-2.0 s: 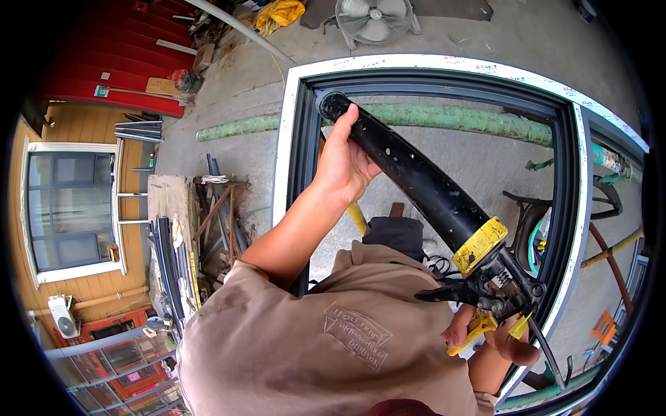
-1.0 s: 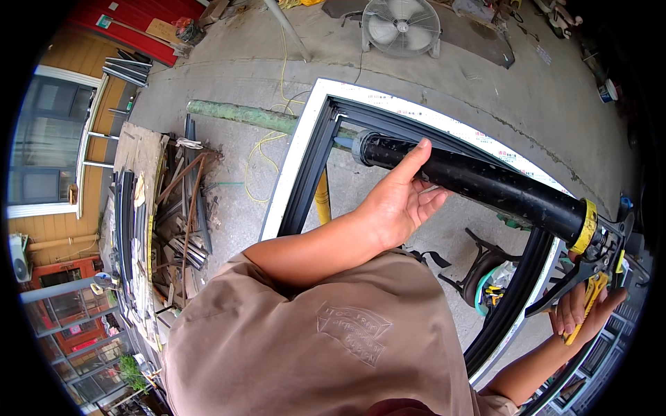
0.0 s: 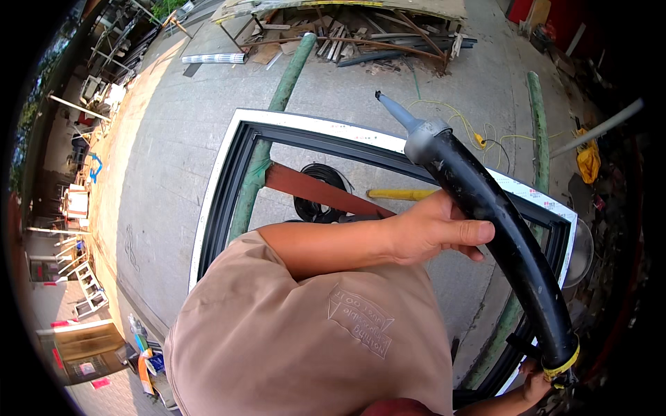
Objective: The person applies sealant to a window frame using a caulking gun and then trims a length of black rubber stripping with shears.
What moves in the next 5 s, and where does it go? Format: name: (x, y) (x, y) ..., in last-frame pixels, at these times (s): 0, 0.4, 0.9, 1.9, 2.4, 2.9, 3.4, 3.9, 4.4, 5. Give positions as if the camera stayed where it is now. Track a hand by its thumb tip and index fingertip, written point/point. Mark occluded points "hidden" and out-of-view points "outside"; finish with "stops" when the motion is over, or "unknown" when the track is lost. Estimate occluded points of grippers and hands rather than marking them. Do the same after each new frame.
black caulking gun with yellow collar: (507, 234) (388, 181) (352, 208) (321, 215) (312, 215) (306, 217) (312, 216) (313, 216) (315, 218) (308, 217)
left hand: (488, 230)/(499, 209) (317, 167)/(347, 157) (286, 168)/(321, 165) (281, 181)/(296, 165) (274, 173)/(290, 160) (270, 169)/(286, 158) (275, 169)/(290, 159) (275, 174)/(290, 162) (278, 177)/(292, 164) (271, 169)/(286, 162)
right hand: (546, 368)/(556, 342) (505, 296)/(517, 260) (456, 263)/(453, 255) (411, 289)/(408, 272) (393, 290)/(390, 268) (382, 299)/(381, 277) (389, 284)/(391, 271) (389, 280)/(390, 271) (392, 281)/(390, 270) (383, 292)/(385, 277)

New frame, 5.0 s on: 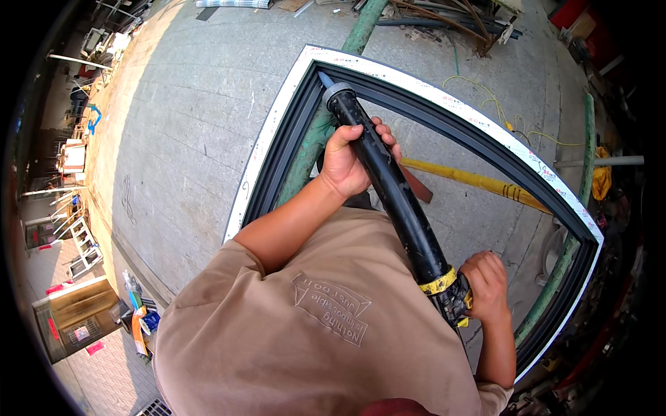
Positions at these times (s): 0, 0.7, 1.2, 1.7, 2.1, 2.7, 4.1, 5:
left hand: (357, 128)/(372, 122) (353, 122)/(372, 119) (350, 128)/(371, 119) (352, 131)/(370, 121) (353, 134)/(370, 122) (353, 139)/(369, 124) (342, 109)/(366, 109) (343, 126)/(366, 117)
right hand: (459, 285)/(465, 270) (461, 299)/(468, 284) (456, 292)/(463, 278) (456, 285)/(460, 273) (451, 299)/(455, 260) (454, 309)/(449, 268) (462, 309)/(474, 290) (457, 288)/(464, 277)

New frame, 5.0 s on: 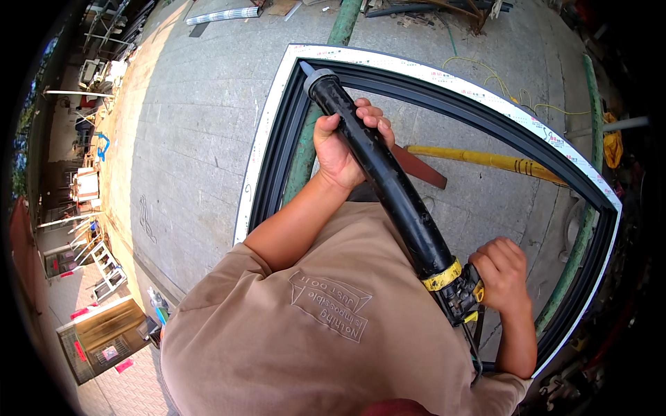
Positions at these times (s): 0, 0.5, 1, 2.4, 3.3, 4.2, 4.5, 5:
black caulking gun with yellow collar: (393, 185) (396, 182) (397, 170) (444, 185) (318, 263) (271, 283) (271, 282) (295, 286)
left hand: (331, 118)/(354, 105) (338, 122)/(358, 106) (349, 130)/(363, 108) (396, 164)/(405, 136) (200, 296)/(209, 256) (215, 312)/(213, 284) (220, 309)/(217, 284) (241, 318)/(235, 291)
right hand: (472, 273)/(477, 261) (480, 263)/(476, 245) (484, 274)/(469, 231) (539, 255)/(526, 225) (480, 222)/(444, 213) (314, 55)/(294, 43) (313, 57)/(299, 47) (302, 56)/(292, 33)

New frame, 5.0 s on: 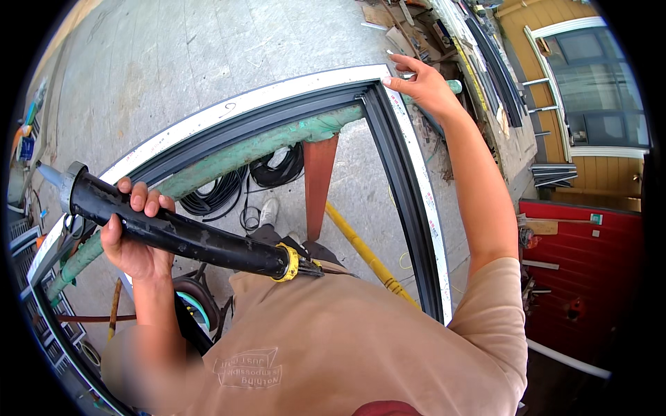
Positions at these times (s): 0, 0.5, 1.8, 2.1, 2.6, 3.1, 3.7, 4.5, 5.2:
black caulking gun with yellow collar: (189, 237) (207, 250) (204, 248) (226, 257) (238, 313) (246, 248) (240, 259) (258, 245) (260, 183)
left hand: (112, 223)/(125, 184) (135, 235)/(145, 197) (166, 237)/(168, 206) (185, 243)/(192, 209) (193, 322)/(200, 276) (181, 273)/(185, 234) (158, 257)/(166, 229) (177, 210)/(193, 201) (162, 183)/(189, 166)
right hand: (383, 83)/(393, 60) (399, 68)/(412, 62) (419, 78)/(415, 69) (377, 222)/(371, 209) (351, 261)/(324, 250) (356, 254)/(337, 248) (380, 241)/(369, 238) (387, 251)/(374, 238) (395, 218)/(374, 200)

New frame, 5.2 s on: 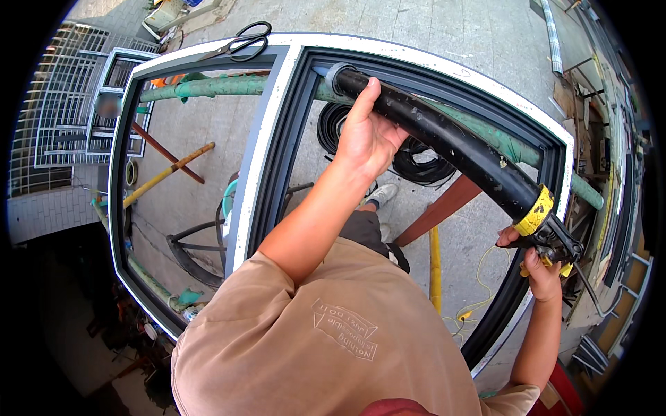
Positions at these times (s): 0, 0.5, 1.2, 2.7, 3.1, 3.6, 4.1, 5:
black caulking gun with yellow collar: (456, 144) (467, 122) (467, 117) (414, 180) (410, 182) (398, 178) (394, 179) (430, 171)
left hand: (369, 79)/(397, 88) (375, 64)/(401, 71) (381, 65)/(405, 78) (342, 87)/(372, 101) (342, 93)/(369, 104) (343, 100)/(370, 108) (345, 108)/(370, 111) (340, 83)/(381, 92)
right hand: (528, 254)/(514, 232) (558, 231)/(535, 232) (561, 224)/(529, 241) (506, 259)/(512, 239) (503, 260)/(507, 239) (488, 262)/(492, 245) unknown

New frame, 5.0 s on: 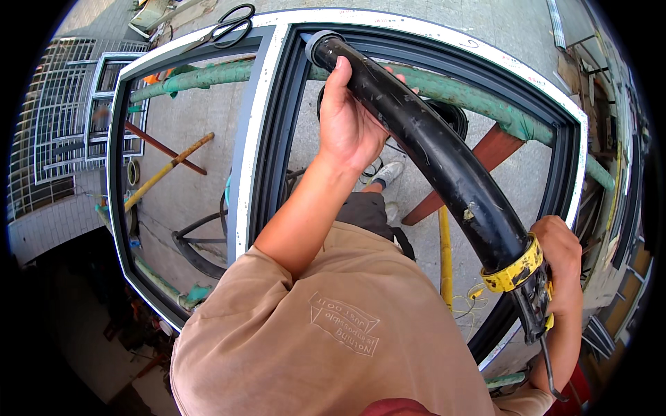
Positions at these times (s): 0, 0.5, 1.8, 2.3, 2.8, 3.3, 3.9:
black caulking gun with yellow collar: (439, 154) (462, 140) (414, 164) (404, 162) (393, 160) (395, 162) (447, 145)
left hand: (332, 60)/(380, 67) (333, 48)/(383, 57) (328, 74)/(369, 68) (337, 79)/(366, 76) (341, 87)/(364, 81) (342, 87)/(367, 81) (331, 57)/(374, 57)
right hand: (520, 270)/(531, 247) (533, 271)/(542, 250) (514, 273)/(527, 251) (504, 259)/(510, 242) (491, 254)/(494, 241) (497, 259)/(500, 247) (505, 278)/(511, 262)

